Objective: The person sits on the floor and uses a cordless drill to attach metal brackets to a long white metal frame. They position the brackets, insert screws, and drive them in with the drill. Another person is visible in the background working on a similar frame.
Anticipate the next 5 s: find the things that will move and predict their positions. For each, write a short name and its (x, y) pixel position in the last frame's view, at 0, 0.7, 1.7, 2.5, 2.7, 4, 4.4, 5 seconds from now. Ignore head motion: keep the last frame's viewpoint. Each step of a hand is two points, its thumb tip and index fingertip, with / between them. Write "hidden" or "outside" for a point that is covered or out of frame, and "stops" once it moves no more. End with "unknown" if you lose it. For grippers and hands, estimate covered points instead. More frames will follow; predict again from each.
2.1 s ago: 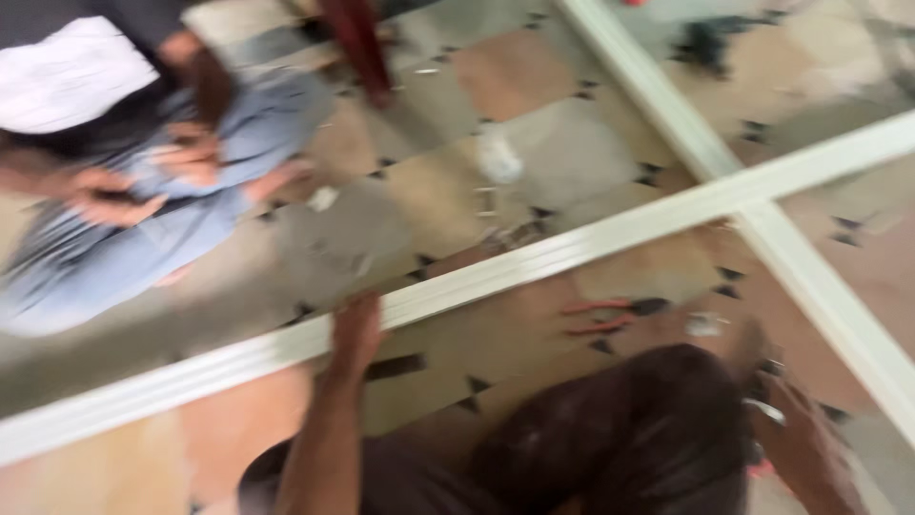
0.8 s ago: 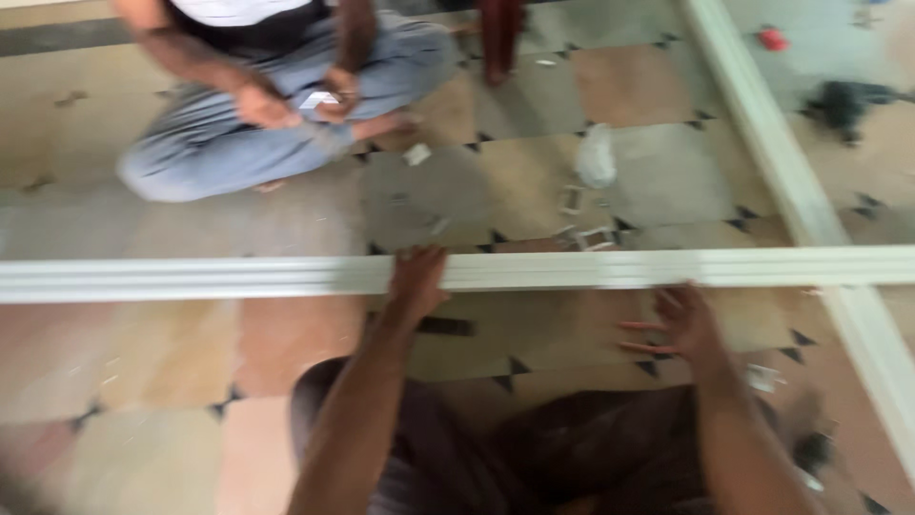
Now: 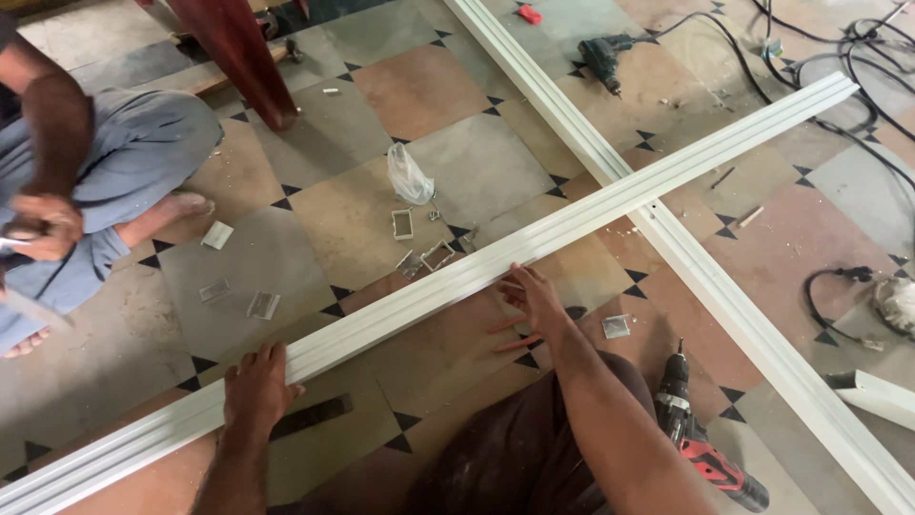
small metal angle bracket: (263, 305) (263, 305) (263, 305) (357, 359) (366, 348) (345, 341) (349, 346) (348, 351)
left hand: (300, 392)/(280, 349) (316, 380)/(285, 339) (271, 309)/(262, 300) (349, 345)/(345, 338) (333, 348)/(331, 339) (360, 359)/(342, 327) (370, 357)/(349, 324) (366, 364)/(349, 333)
right hand: (516, 265)/(508, 266) (521, 279)/(523, 298) (500, 293)/(495, 290) (355, 382)/(354, 342) (364, 344)/(372, 338) (361, 338)/(381, 332) (362, 342)/(385, 336) (371, 345)/(391, 341)

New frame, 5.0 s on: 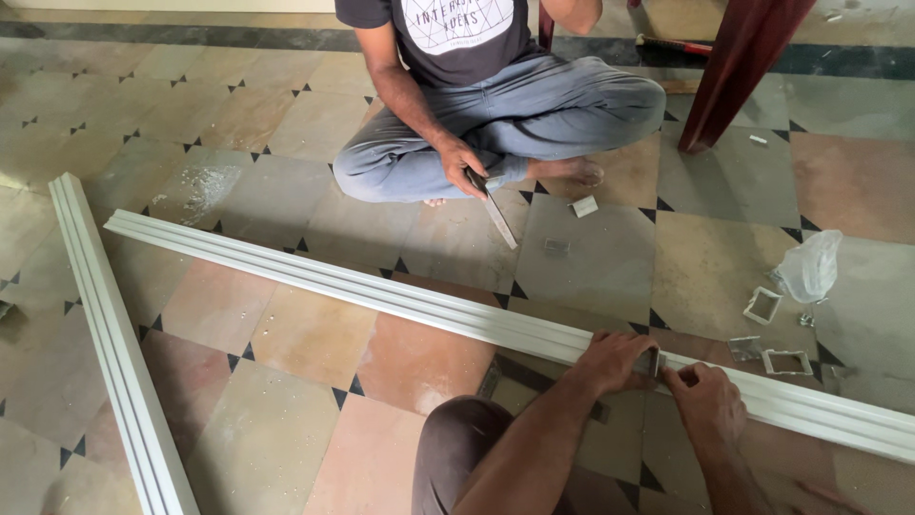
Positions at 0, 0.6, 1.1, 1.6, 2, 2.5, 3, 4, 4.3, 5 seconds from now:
small metal angle bracket: (652, 365) (658, 367) (670, 355) stops
white rectangular plastic collar: (786, 363) (786, 363) (786, 363) (786, 363) (786, 363) (786, 363) (786, 363) (808, 363) (773, 339) (767, 381)
bunch of small screws: (806, 319) (806, 319) (806, 319) (806, 319) (813, 329) (820, 324) (855, 385) (754, 446) stops
left hand: (651, 386)/(652, 349) (657, 390)/(657, 350) (628, 355)/(627, 316) (640, 339)/(629, 314) (644, 342)/(634, 317) (639, 346)/(624, 329) (641, 340)/(628, 322) (650, 331)/(634, 319) (687, 349)/(680, 316) (742, 422)/(779, 342)
right hand: (664, 374)/(682, 384) (669, 372)/(687, 385) (755, 402)/(755, 403) (821, 333)/(826, 327) (802, 339)/(812, 337) (806, 343)/(811, 342) (873, 405)/(865, 397) (784, 375)/(825, 366) (759, 371)/(800, 324) (762, 424)/(814, 353)

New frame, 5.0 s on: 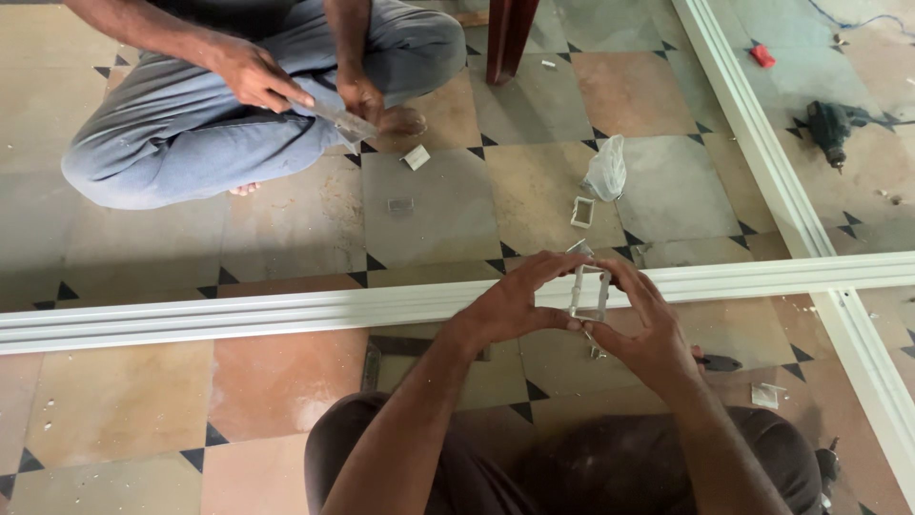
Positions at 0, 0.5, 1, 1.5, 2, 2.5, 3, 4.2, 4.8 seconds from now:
white rectangular plastic collar: (589, 293) (587, 298) (585, 308) (577, 325) (562, 368) (565, 373) (554, 371) stops
white rectangular plastic collar: (582, 212) (582, 212) (582, 212) (582, 212) (582, 212) (582, 212) (582, 212) (534, 277) (575, 306)
left hand: (578, 332)/(588, 255) (584, 297)/(580, 284) (584, 302)/(576, 281) (571, 332)/(554, 278) (498, 254)/(481, 266) (473, 285)/(476, 278) (474, 290)/(480, 280) (529, 259)/(535, 264) (566, 287)/(569, 313)
right hand: (591, 327)/(612, 257) (586, 329)/(608, 260) (592, 318)/(598, 282) (585, 336)/(589, 302) (568, 368)/(570, 347) (559, 379)/(571, 350) (588, 333)/(591, 325) (537, 305)/(537, 248) (584, 304)/(587, 278)

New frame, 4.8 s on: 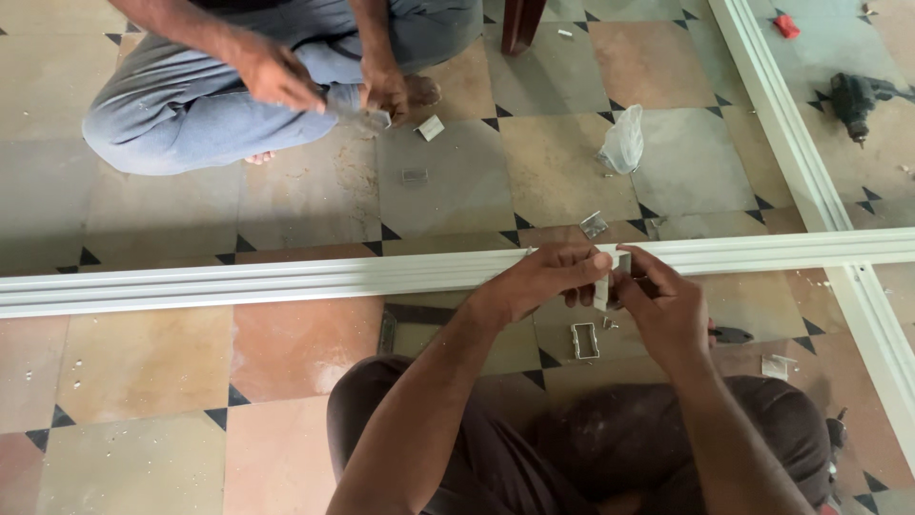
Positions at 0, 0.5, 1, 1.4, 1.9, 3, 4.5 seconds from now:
white rectangular plastic collar: (610, 279) (584, 275) (566, 263) (527, 272) (528, 274) (531, 271) (532, 266)
left hand: (604, 259)/(604, 286) (580, 250)/(577, 283) (537, 256)/(536, 244) (522, 314)/(511, 249) (526, 307)/(516, 248) (521, 300)/(516, 253) (523, 295)/(520, 249)
right hand: (618, 278)/(621, 251) (594, 287)/(610, 235) (567, 292)/(578, 237) (538, 296)/(535, 245) (539, 297)/(532, 250) (540, 300)/(540, 248) (545, 300)/(543, 256)

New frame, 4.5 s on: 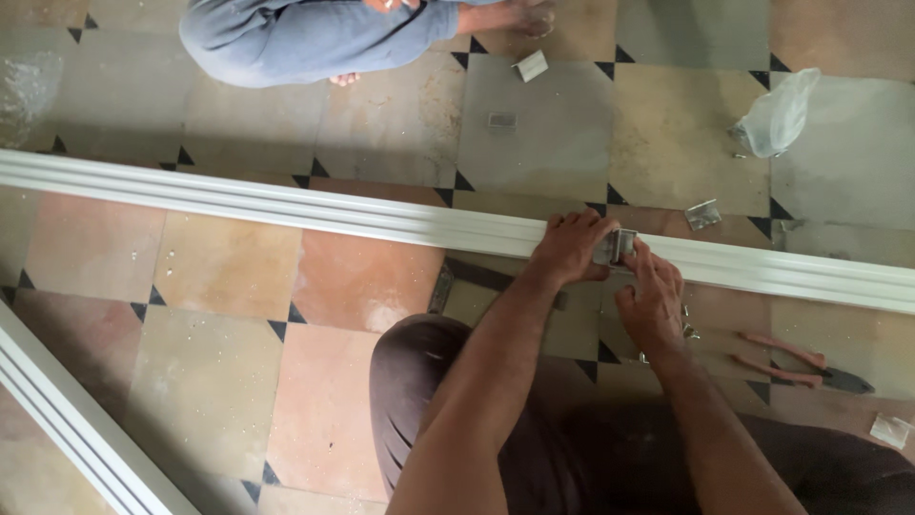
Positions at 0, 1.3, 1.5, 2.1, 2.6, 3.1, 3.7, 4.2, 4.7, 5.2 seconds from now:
right hand: (629, 288)/(641, 240) (627, 290)/(641, 240) (626, 291)/(640, 240) (624, 294)/(638, 241) (624, 293)/(639, 242) (627, 290)/(638, 239) (623, 290)/(634, 241) (622, 286)/(633, 239) (628, 283)/(637, 236) (706, 298)/(731, 261)

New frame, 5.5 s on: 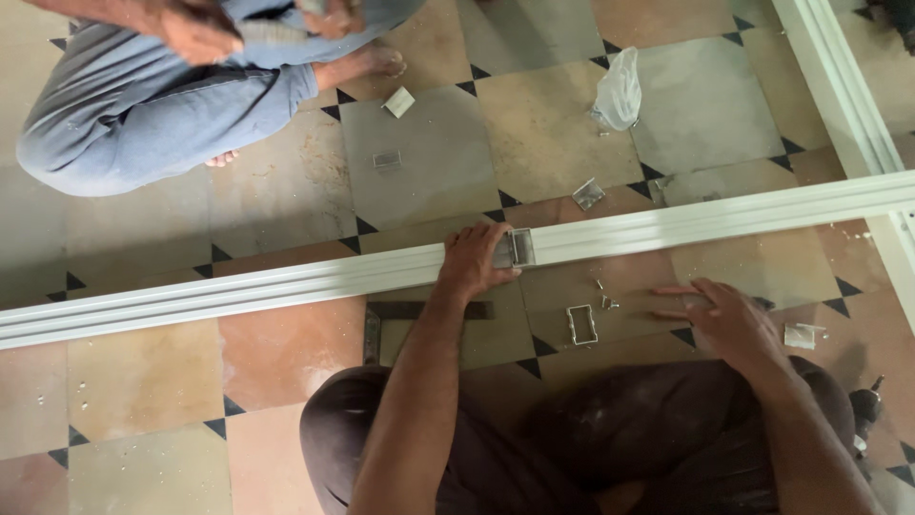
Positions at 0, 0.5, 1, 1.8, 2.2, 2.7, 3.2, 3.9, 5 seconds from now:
single small screw: hidden hidden hidden hidden (684, 448) (693, 432) (635, 392) (630, 403) (622, 403)
red and black cordless drill: (862, 436) (862, 436) (862, 436) (862, 436) (812, 441) (901, 469) (718, 461) (709, 459) (690, 471)
left hand: (513, 277)/(506, 227) (513, 273)/(506, 223) (518, 238)/(510, 227) (709, 463)/(697, 454) (692, 457)/(697, 445) (695, 435)/(696, 427) (619, 383)/(629, 392) (611, 387)/(619, 397) (609, 380)/(610, 395)
right hand: (691, 308)/(701, 283) (667, 313)/(672, 297) (624, 300)/(633, 294) (811, 463)/(816, 447) (778, 482)/(831, 429) (743, 443)/(784, 400) (744, 460)/(712, 396) (744, 488)/(694, 426) (738, 485)/(688, 440)

